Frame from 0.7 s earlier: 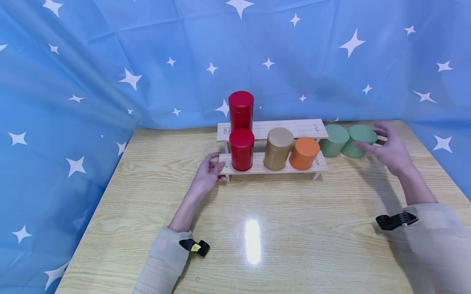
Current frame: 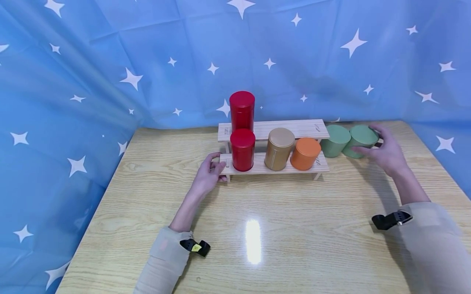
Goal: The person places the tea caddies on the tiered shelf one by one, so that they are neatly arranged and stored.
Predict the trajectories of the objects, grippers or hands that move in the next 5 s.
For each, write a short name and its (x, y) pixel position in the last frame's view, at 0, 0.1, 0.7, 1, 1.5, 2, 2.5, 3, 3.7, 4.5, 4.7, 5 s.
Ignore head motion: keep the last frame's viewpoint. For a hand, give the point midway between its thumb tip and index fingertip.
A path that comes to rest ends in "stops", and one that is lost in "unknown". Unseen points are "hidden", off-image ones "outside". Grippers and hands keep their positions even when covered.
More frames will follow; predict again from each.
green round tea caddy: (360, 141) (360, 141) (373, 132) (377, 125) (362, 114) (324, 112) (296, 113) (282, 114) (277, 116) stops
right hand: (367, 135) (367, 135) (381, 126) (388, 119) (372, 110) (334, 108) (303, 107) (289, 109) (282, 110) (302, 103) (316, 105) (336, 108)

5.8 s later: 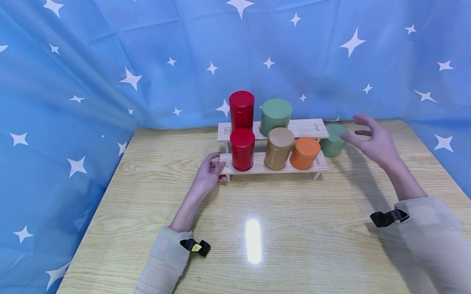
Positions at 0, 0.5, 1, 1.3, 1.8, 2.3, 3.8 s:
green round tea caddy: (334, 140) (335, 139) (335, 139) (335, 139) (338, 139) (348, 129) (312, 116)
right hand: (355, 124) (342, 133) (335, 134) (335, 133) (341, 132) (356, 120) (315, 109)

